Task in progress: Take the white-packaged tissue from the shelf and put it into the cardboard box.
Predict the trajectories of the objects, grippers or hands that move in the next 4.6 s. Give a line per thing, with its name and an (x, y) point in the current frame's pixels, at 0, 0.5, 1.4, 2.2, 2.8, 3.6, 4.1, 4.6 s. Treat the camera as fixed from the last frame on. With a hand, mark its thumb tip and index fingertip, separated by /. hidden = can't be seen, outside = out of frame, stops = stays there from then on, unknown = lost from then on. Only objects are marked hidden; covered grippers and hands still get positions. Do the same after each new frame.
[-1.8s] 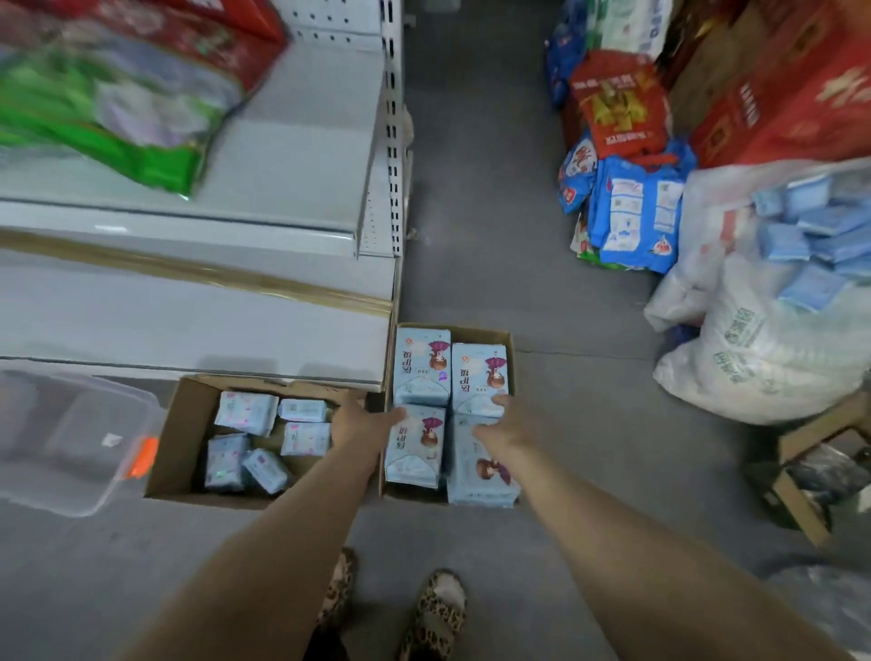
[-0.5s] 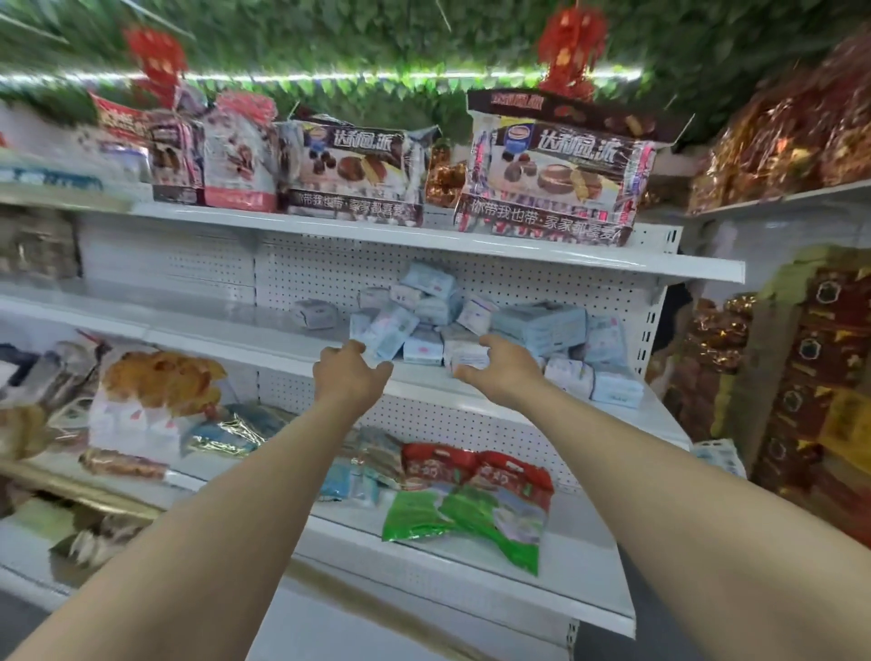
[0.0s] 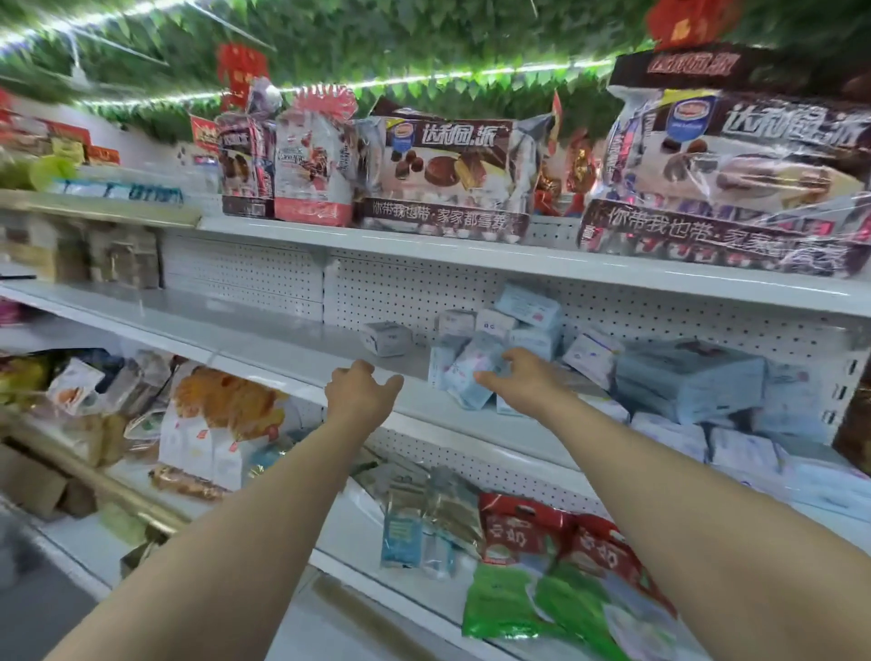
light blue floral tissue pack: (472, 371) (468, 374) (480, 374) (563, 437) outside outside outside outside
light blue floral tissue pack: (444, 361) (444, 361) (436, 343) (467, 413) (558, 650) outside outside outside
left hand: (398, 374)/(369, 369) (408, 344)/(391, 349) (465, 346)/(439, 347) (458, 422)/(460, 426) (538, 648)/(533, 651) outside outside outside
right hand: (477, 372)/(503, 355) (463, 342)/(497, 339) (474, 371)/(520, 358) (564, 427)/(585, 453) outside outside outside outside

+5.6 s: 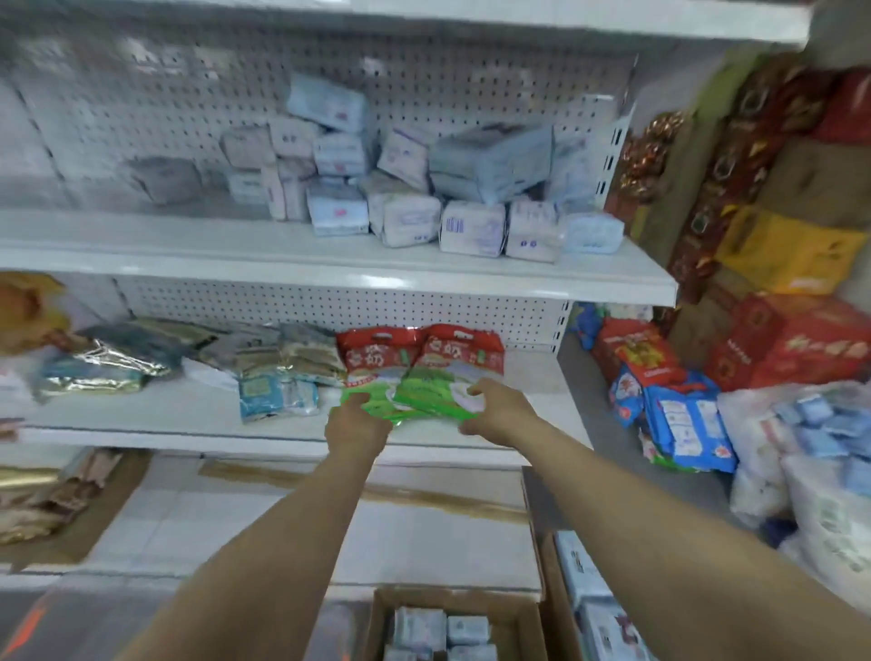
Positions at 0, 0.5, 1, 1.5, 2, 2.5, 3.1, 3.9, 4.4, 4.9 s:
light blue floral tissue pack: (338, 209) (338, 209) (338, 209) (338, 209) (326, 207) (312, 188) (278, 174) (268, 166) (265, 164) (283, 190)
light blue tissue pack with pink logo: (327, 104) (327, 104) (327, 104) (327, 104) (327, 104) (327, 104) (327, 104) (309, 102) (337, 122) (346, 135)
left hand: (390, 425)/(371, 400) (302, 223)/(277, 225) (311, 198)/(292, 232) (310, 183)/(294, 216) (338, 186)/(323, 211) (320, 181)/(306, 193) (278, 171)/(266, 184) (270, 169)/(261, 182) (272, 167)/(259, 181) (281, 196)/(264, 214)
right hand: (458, 428)/(470, 389) (412, 235)/(425, 244) (392, 178)/(409, 199) (368, 176)/(394, 197) (376, 178)/(397, 194) (378, 157)/(404, 172) (313, 87)/(349, 136) (341, 128)/(374, 92) (343, 137)/(386, 112) (353, 130)/(384, 155)

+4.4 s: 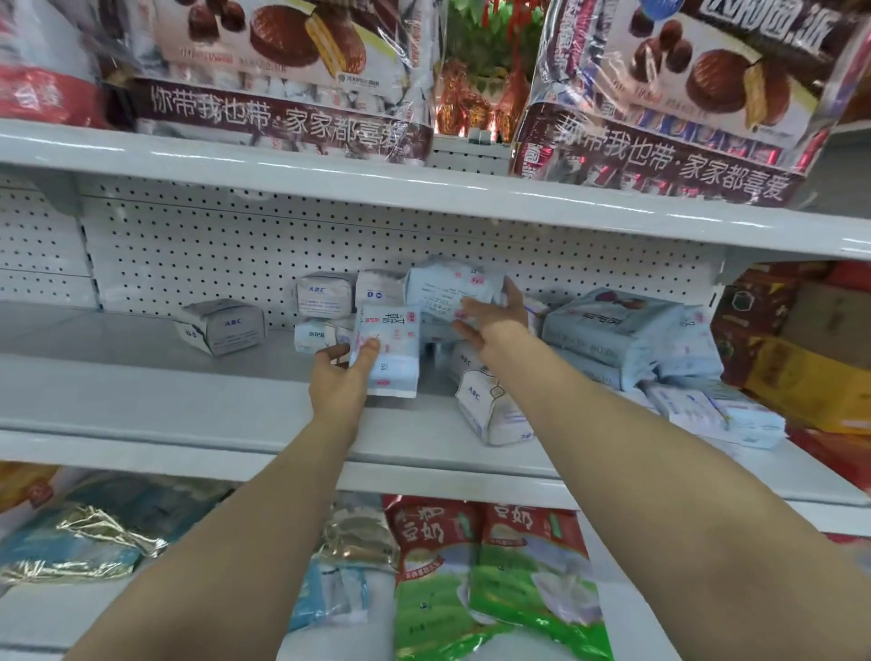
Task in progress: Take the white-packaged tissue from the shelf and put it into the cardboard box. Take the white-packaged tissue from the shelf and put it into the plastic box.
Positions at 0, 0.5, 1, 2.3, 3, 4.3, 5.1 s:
light blue floral tissue pack: (388, 349) (415, 397) (478, 504) outside outside outside outside
light blue tissue pack with pink logo: (453, 290) (479, 322) (579, 410) outside outside outside outside
left hand: (378, 338)/(353, 347) (407, 389)/(374, 402) (473, 510)/(436, 526) outside outside outside (581, 478)/(517, 429)
right hand: (458, 306)/(500, 278) (499, 317)/(519, 336) (633, 446)/(627, 413) outside outside outside (697, 493)/(679, 423)

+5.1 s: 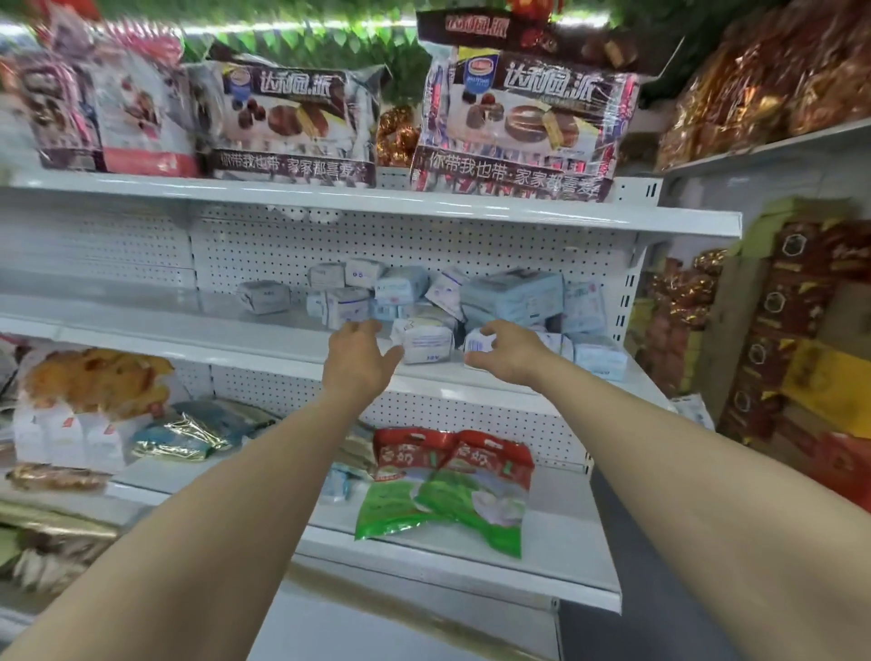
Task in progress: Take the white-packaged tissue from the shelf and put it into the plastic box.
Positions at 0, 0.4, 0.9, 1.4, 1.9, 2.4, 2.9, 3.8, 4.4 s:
white tissue pack with blue stripe: (348, 307) (348, 307) (339, 296) (346, 302) (323, 321) (242, 441) (187, 537) outside outside
white tissue pack with yellow pattern: (423, 339) (423, 339) (412, 339) (405, 337) (384, 343) (321, 442) (265, 527) outside outside
left hand: (400, 346)/(377, 325) (368, 316)/(343, 316) (344, 301)/(315, 298) (349, 311)/(333, 301) (332, 326)/(309, 319) (254, 420)/(230, 448) (206, 529)/(189, 561) outside outside
right hand: (461, 356)/(483, 330) (432, 313)/(449, 330) (395, 323)/(433, 319) (392, 327)/(428, 338) (384, 347)/(406, 351) (329, 429)/(354, 445) (285, 512)/(305, 540) outside outside

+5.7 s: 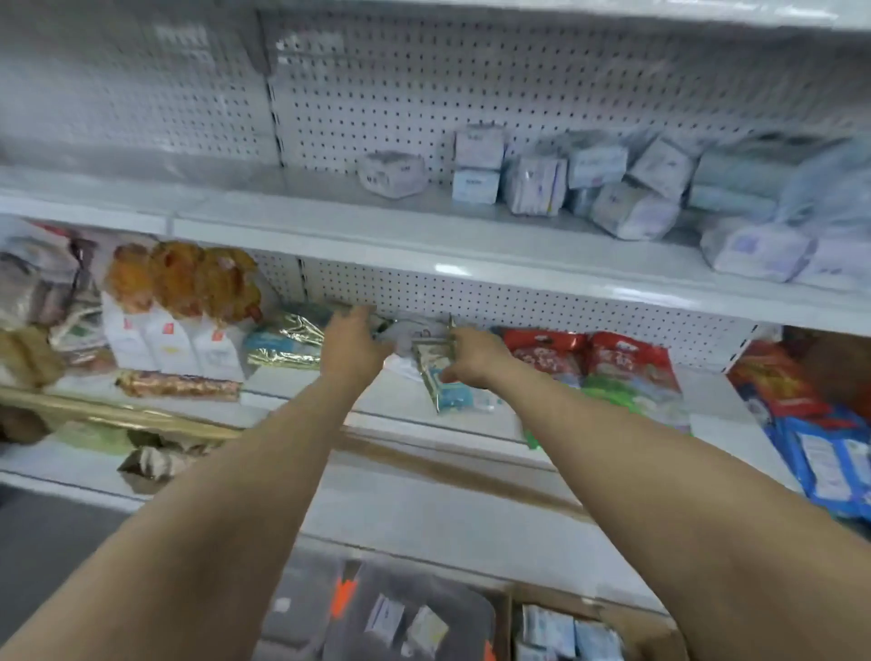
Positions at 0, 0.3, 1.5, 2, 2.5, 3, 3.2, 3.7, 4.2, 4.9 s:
white tissue pack with blue stripe: (392, 173) (392, 173) (393, 168) (398, 176) (388, 171) (362, 192) (368, 224) (371, 391) (372, 549) (377, 625)
white tissue pack with blue stripe: (479, 147) (479, 147) (474, 143) (460, 156) (445, 161) (447, 183) (464, 223) (468, 396) (445, 551) (419, 641)
left hand: (391, 349)/(369, 314) (399, 203)/(361, 154) (398, 151)/(369, 170) (402, 144)/(388, 178) (396, 166)/(373, 174) (360, 161)/(333, 200) (349, 182)/(342, 234) (377, 382)/(365, 398) (379, 537)/(369, 557) (383, 619)/(367, 634)
right hand: (436, 379)/(446, 339) (467, 239)/(483, 195) (461, 135)/(497, 144) (462, 129)/(479, 150) (431, 163)/(468, 141) (436, 150)/(469, 176) (471, 186)/(491, 220) (466, 401)/(477, 401) (441, 554)/(447, 557) (418, 648)/(424, 658)

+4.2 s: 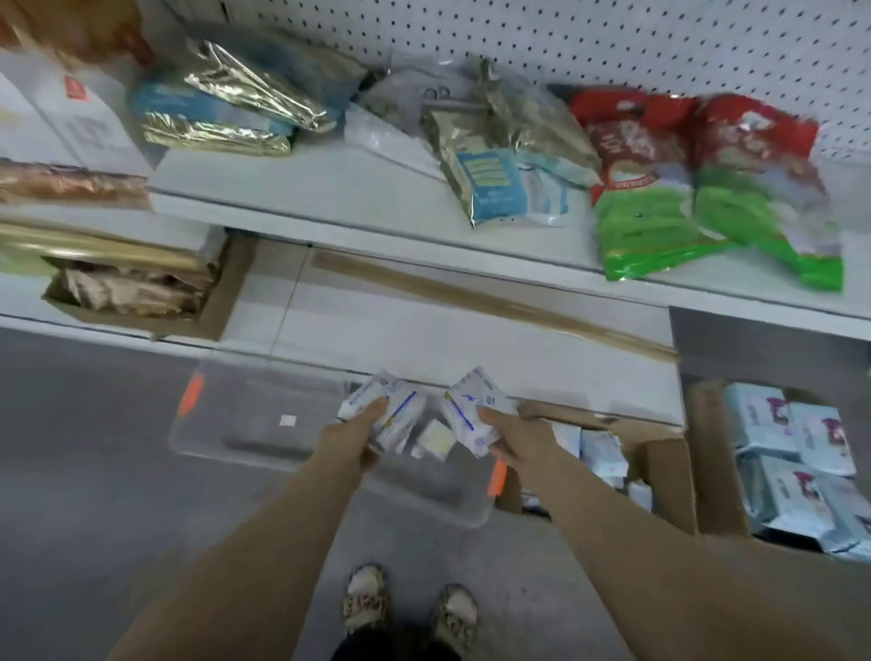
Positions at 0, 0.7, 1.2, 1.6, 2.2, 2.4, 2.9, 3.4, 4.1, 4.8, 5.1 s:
white tissue pack with blue stripe: (384, 409) (388, 446) (388, 456) (387, 465) (387, 465) hidden hidden hidden hidden hidden hidden
white tissue pack with blue stripe: (476, 409) (431, 458) (421, 469) (417, 472) (417, 472) hidden hidden hidden hidden hidden hidden
left hand: (392, 399)/(381, 415) (394, 443)/(378, 453) (387, 455)/(375, 460) (401, 444)/(384, 427) (443, 283)/(426, 208) (530, 147)/outside unknown
right hand: (474, 417)/(480, 416) (431, 467)/(436, 472) (428, 479)/(436, 486) (445, 463)/(460, 453) (528, 306)/(558, 244) (692, 202)/(744, 68) unknown

